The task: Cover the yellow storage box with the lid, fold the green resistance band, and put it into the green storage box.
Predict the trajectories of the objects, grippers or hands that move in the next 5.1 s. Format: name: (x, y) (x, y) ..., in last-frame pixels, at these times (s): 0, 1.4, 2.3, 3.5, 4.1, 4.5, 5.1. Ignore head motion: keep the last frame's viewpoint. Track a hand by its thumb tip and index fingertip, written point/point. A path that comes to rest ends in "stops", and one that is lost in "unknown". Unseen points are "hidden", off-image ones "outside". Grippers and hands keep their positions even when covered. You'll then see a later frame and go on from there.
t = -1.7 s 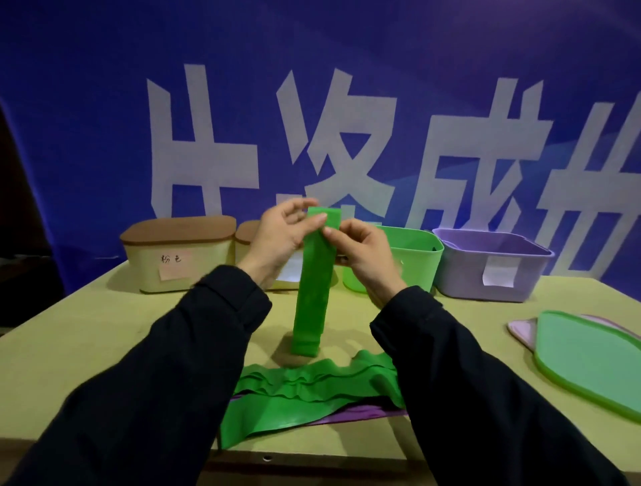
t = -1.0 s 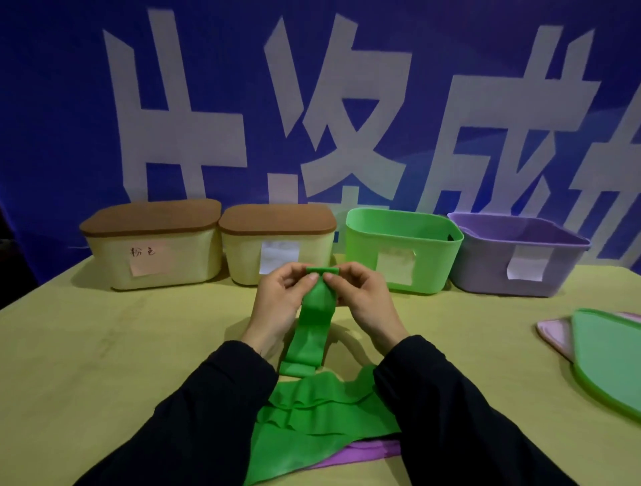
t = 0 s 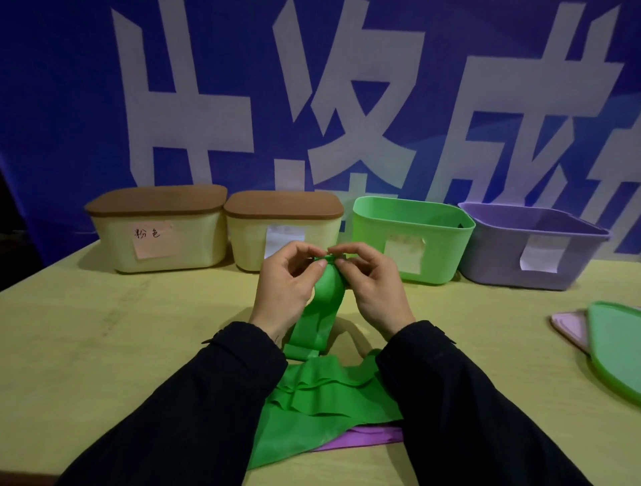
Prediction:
green resistance band: (319, 309) (317, 303) (319, 299) (317, 288) (354, 267) (352, 263) (347, 264)
left hand: (322, 263)/(325, 256) (324, 255)/(321, 241) (321, 247)/(324, 239) (325, 256)/(336, 249) (328, 257)/(331, 251) (332, 260)/(334, 242) (325, 255)/(323, 232)
right hand: (338, 260)/(330, 253) (337, 254)/(331, 249) (336, 253)/(333, 247) (333, 255)/(328, 249) (340, 253)/(338, 250) (334, 255)/(341, 252) (338, 259)/(341, 260)

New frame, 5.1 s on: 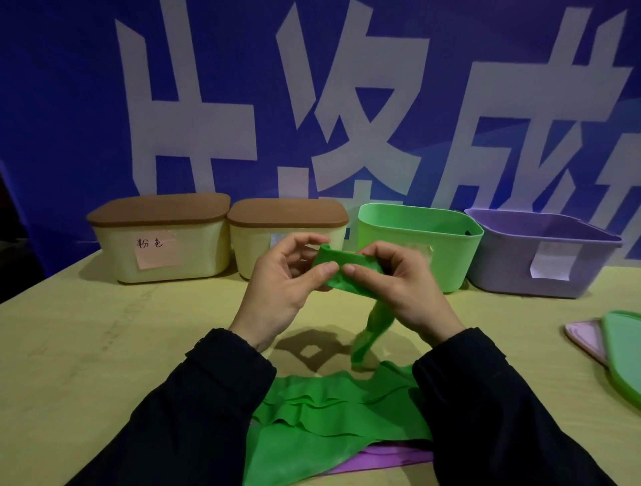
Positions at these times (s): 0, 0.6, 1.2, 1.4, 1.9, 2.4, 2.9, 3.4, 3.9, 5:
green resistance band: (356, 276) (348, 260) (345, 266) (345, 264) (346, 266) (344, 271) (347, 271) (348, 273) (344, 270) (345, 259)
left hand: (332, 266)/(330, 242) (311, 248)/(324, 232) (319, 254)/(314, 232) (315, 251)/(316, 234) (323, 257)/(323, 244) (327, 260)/(324, 242) (324, 257)/(329, 240) (324, 257)/(331, 242) (318, 255)/(329, 236) (313, 251)/(316, 232)
right hand: (346, 270)/(349, 271) (358, 257)/(363, 259) (353, 261)/(360, 265) (359, 262)/(366, 262) (356, 258)/(363, 261) (350, 263)/(356, 265) (355, 260)/(361, 265) (357, 256)/(363, 264) (352, 267)/(359, 273) (379, 257)/(377, 254)

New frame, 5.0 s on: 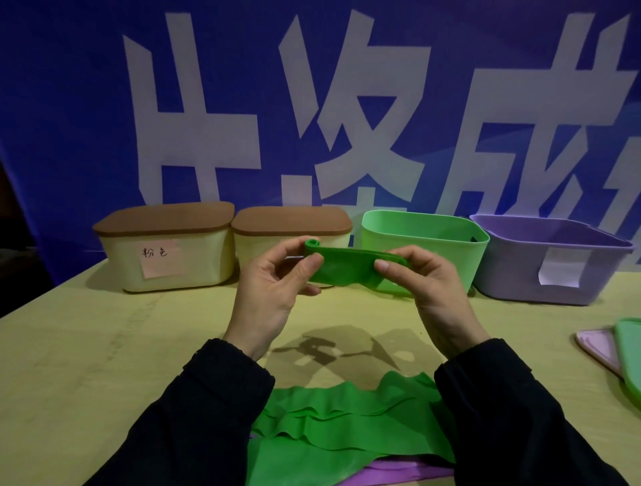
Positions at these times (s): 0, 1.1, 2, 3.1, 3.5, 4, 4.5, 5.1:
green resistance band: (349, 268) (350, 268) (344, 271) (343, 272) (337, 275) (337, 282) (344, 284) (347, 282)
left hand: (316, 260)/(319, 241) (327, 266)/(325, 251) (331, 268)/(329, 248) (334, 266)/(325, 253) (331, 268)/(317, 254) (335, 274)/(323, 255) (341, 277)/(329, 257) (335, 273)/(341, 256)
right hand: (383, 266)/(381, 262) (371, 265)/(370, 261) (361, 269)/(356, 270) (367, 263)/(363, 270) (360, 271)/(361, 277) (349, 268)/(343, 261) (354, 273)/(345, 276) (357, 270)/(355, 270)

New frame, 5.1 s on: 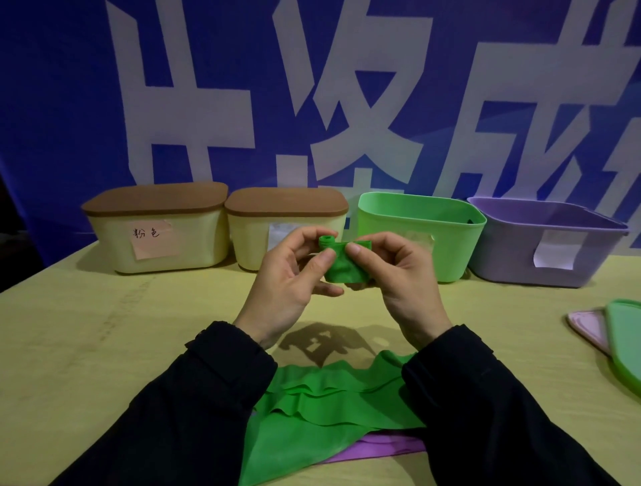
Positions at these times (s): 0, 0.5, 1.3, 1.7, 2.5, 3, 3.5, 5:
green resistance band: (343, 262) (338, 255) (335, 256) (331, 250) (388, 206) (412, 210) hidden hidden
green resistance band: (333, 378) (333, 378) (333, 378) (333, 378) (333, 378) (333, 378) (333, 378) (305, 219)
left hand: (330, 252)/(336, 235) (328, 252)/(330, 231) (329, 256)/(336, 235) (324, 261)/(337, 237) (389, 203)/(380, 197) (406, 204)/(403, 198) (379, 225)/(381, 229) (308, 129)/(320, 105)
right hand: (352, 250)/(351, 249) (350, 252)/(349, 248) (343, 256)/(355, 249) (336, 262)/(350, 250) (395, 208)/(402, 203) (418, 205)/(425, 207) (379, 233)/(386, 237) (340, 176)/(333, 160)

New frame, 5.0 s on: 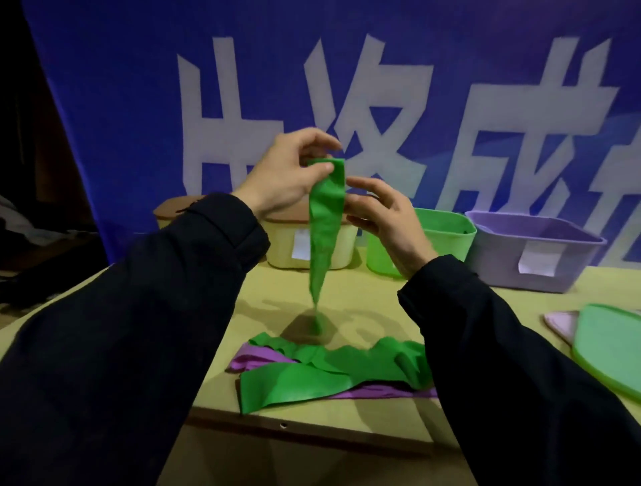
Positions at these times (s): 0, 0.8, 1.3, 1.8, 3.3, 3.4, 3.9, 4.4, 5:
green resistance band: (324, 225) (357, 294) (359, 313) (360, 313) (354, 304) (343, 300) (351, 297) (387, 293) (381, 277)
left hand: (328, 166)/(337, 149) (357, 230)/(361, 221) (350, 262)/(357, 257) (349, 263)/(352, 258) (351, 247)/(356, 245) (349, 249)/(355, 246) (355, 254)/(359, 252) stops
right hand: (350, 197)/(346, 185) (368, 230)/(373, 232) (371, 255)/(367, 258) (365, 265)/(361, 260) (353, 261)/(355, 255) (360, 252)/(358, 245) (361, 262)/(357, 248) (364, 260)/(365, 256) (367, 257)/(369, 255)

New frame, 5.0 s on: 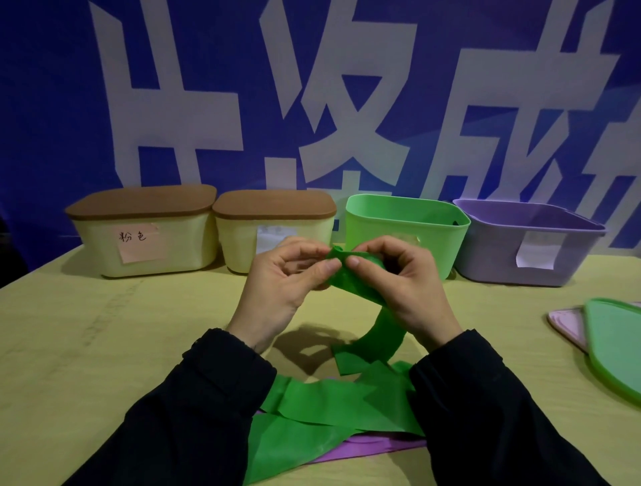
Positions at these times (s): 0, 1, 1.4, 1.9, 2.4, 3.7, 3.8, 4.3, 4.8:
green resistance band: (366, 286) (364, 285) (363, 288) (362, 287) (363, 293) (366, 288) (365, 285) (362, 273) (366, 270)
left hand: (333, 264)/(333, 253) (337, 266)/(344, 247) (335, 265)/(342, 249) (343, 269)/(347, 249) (339, 276)/(346, 260) (336, 269)/(341, 252) (331, 265)/(336, 241) (328, 259)/(318, 237) (316, 250)/(323, 233)
right hand: (349, 264)/(351, 260) (346, 260)/(344, 257) (344, 264)/(348, 261) (345, 265)/(347, 261) (345, 269)/(348, 273) (354, 275)/(353, 265) (356, 274)/(357, 274) (375, 265)/(375, 272) (390, 268)/(393, 273)

